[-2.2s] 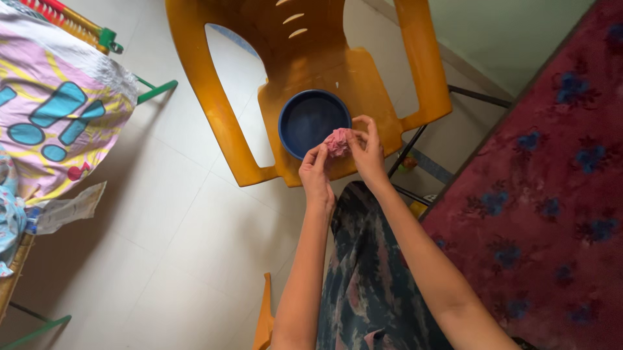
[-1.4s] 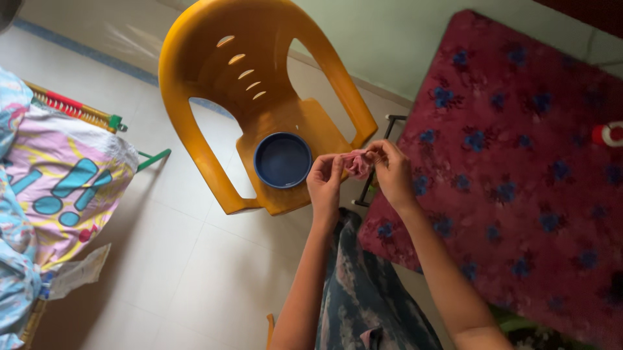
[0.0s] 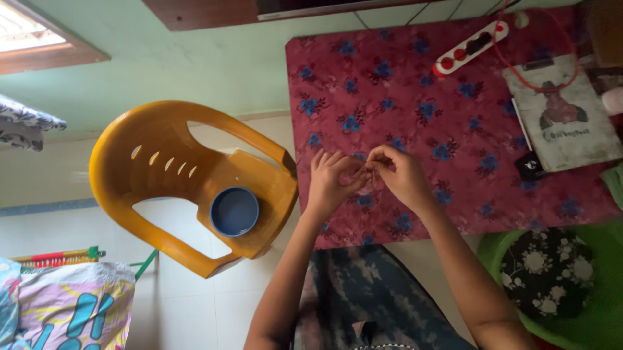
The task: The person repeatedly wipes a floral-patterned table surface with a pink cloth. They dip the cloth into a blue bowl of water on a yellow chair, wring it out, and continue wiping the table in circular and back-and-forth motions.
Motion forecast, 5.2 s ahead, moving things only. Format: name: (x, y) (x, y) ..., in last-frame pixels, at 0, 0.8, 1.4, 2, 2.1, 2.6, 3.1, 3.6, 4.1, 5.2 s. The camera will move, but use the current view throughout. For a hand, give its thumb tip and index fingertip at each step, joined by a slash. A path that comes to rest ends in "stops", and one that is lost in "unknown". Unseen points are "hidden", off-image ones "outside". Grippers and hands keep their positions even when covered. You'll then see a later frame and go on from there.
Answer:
pink cloth: (358, 177) (406, 157) (408, 164) (382, 156) (380, 150) (376, 161) (378, 143) (361, 174) (356, 177) (397, 191)
left hand: (368, 178)/(362, 165) (371, 156)/(380, 139) (384, 160)/(384, 151) (334, 158)/(338, 149) (334, 155)/(337, 152) (329, 163)/(331, 149) (335, 172)/(338, 166) (337, 218)/(335, 215) (306, 213)/(306, 203) (286, 205)/(299, 199)
right hand: (371, 163)/(370, 162) (432, 136)/(431, 131) (424, 156)/(421, 152) (417, 142)/(414, 138) (420, 138)/(414, 134) (412, 138)/(407, 140) (416, 168)/(411, 162) (387, 194)/(392, 192) (336, 162)/(353, 145) (370, 185)/(387, 171)

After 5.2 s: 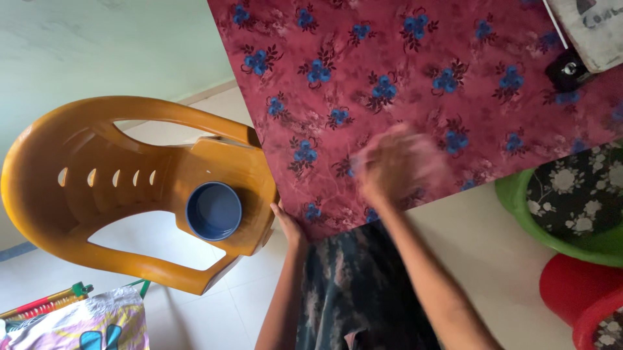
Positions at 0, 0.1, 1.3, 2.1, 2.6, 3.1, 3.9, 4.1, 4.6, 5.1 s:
pink cloth: (403, 163) (364, 171) (437, 156) (273, 104) (402, 76) (452, 138) (322, 165) (337, 190) (281, 95) (237, 16)
left hand: (271, 205)/(286, 190) (268, 206)/(286, 190) (282, 205)/(299, 216) (285, 202)/(299, 204) (277, 184)/(282, 182) (282, 147)/(257, 140) (260, 161)/(243, 146) (256, 165)/(241, 148) (284, 156)/(261, 141) (286, 152)/(264, 140)
right hand: (367, 161)/(387, 139) (328, 181)/(341, 155) (418, 149)/(440, 132) (258, 102)/(244, 81) (404, 59)/(411, 39) (449, 130)/(481, 122) (299, 188)/(286, 165) (315, 218)/(301, 199) (264, 103)/(255, 79) (220, 19)/outside

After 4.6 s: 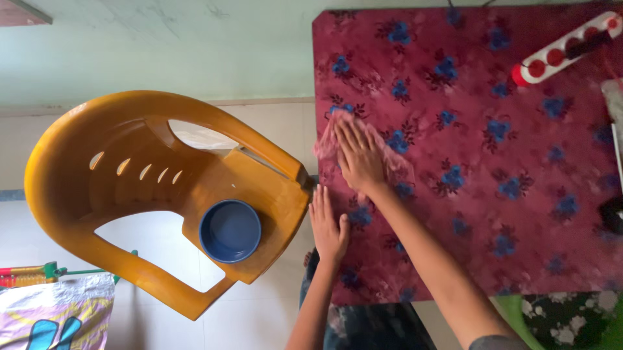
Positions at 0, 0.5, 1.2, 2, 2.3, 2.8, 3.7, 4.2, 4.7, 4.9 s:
pink cloth: (358, 149) (334, 58) (437, 43) (372, 138) (431, 116) (526, 212) (395, 266) (385, 267) (512, 270) (496, 276)
left hand: (345, 211)/(324, 188) (345, 206)/(324, 185) (347, 204)/(326, 181) (349, 204)/(336, 180) (350, 207)/(339, 183) (347, 210)/(337, 187) (287, 219)/(300, 201) (287, 242)/(313, 231) (296, 237)/(309, 230) (300, 238)/(306, 232)
right hand: (338, 151)/(338, 125) (317, 54)/(318, 31) (427, 36)/(432, 18) (343, 139)/(343, 114) (423, 108)/(435, 86) (529, 199)/(550, 194) (361, 257)/(385, 240) (365, 280)/(379, 244) (517, 265)/(545, 271) (514, 282)/(524, 293)

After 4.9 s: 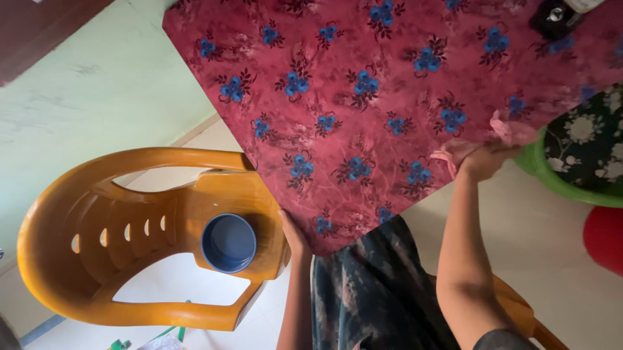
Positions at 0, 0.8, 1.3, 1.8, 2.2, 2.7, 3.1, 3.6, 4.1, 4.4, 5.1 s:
pink cloth: (484, 146) (360, 228) (332, 258) (295, 225) (291, 227) (299, 199) (238, 117) (298, 167) (295, 160) (207, 70) outside
left hand: (280, 214)/(290, 205) (275, 225)/(300, 203) (263, 246)/(290, 220) (264, 249)/(284, 220) (268, 247)/(285, 220) (277, 245)/(285, 227) (274, 195)/(263, 186) (270, 191)/(245, 191) (266, 198)/(250, 187) (271, 193)/(249, 187) (277, 188)/(253, 184)
right hand: (502, 141)/(519, 146) (359, 226)/(365, 220) (330, 250)/(325, 256) (301, 240)/(302, 220) (295, 249)/(276, 241) (302, 230)/(297, 223) (228, 136)/(216, 127) (300, 188)/(273, 190) (307, 178)/(282, 191) (211, 96)/(184, 79) outside

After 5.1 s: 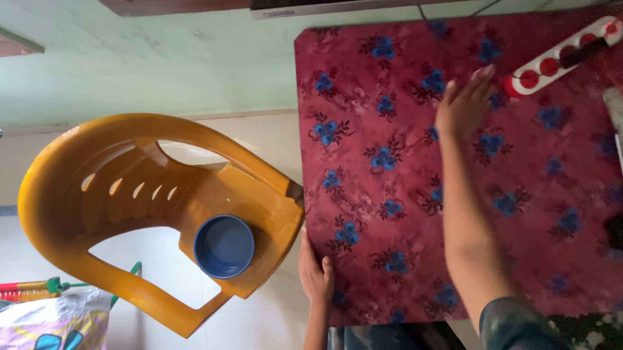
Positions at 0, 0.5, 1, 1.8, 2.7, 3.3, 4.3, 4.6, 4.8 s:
pink cloth: (472, 92) (352, 181) (529, 177) (390, 271) (396, 286) (456, 271) (503, 266) (573, 207) outside
left hand: (327, 252)/(302, 230) (330, 251)/(310, 229) (331, 253)/(312, 232) (325, 260)/(311, 239) (319, 260)/(304, 240) (335, 256)/(320, 237) (450, 272)/(432, 248) stops
right hand: (451, 81)/(486, 68) (334, 200)/(339, 169) (500, 171)/(530, 161) (371, 285)/(378, 261) (372, 296)/(394, 278) (442, 285)/(451, 264) (491, 290)/(500, 264) (558, 220)/(575, 193) (604, 189)/outside

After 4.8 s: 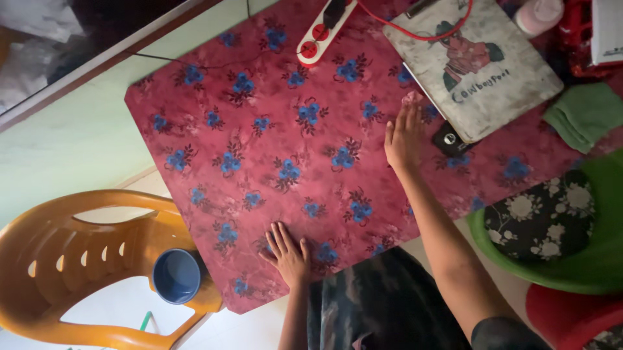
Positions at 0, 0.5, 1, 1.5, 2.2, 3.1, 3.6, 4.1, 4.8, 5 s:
pink cloth: (411, 110) (300, 160) (255, 188) (142, 288) (113, 316) (171, 275) (177, 272) (110, 298) (176, 265) (180, 266)
left hand: (304, 238)/(278, 224) (299, 240)/(270, 225) (257, 251)/(243, 236) (136, 300)/(126, 278) (123, 320)/(117, 316) (181, 284)/(179, 283) (189, 280)/(186, 277) (127, 312)/(125, 311) (162, 281)/(178, 273) (172, 283)/(186, 273)
right hand: (387, 120)/(405, 97) (291, 181)/(290, 154) (262, 198)/(263, 187) (152, 290)/(153, 280) (115, 306)/(107, 301) (183, 276)/(179, 276) (184, 269)/(182, 269) (113, 305)/(108, 304) (187, 268)/(184, 264) (186, 269)/(182, 266)

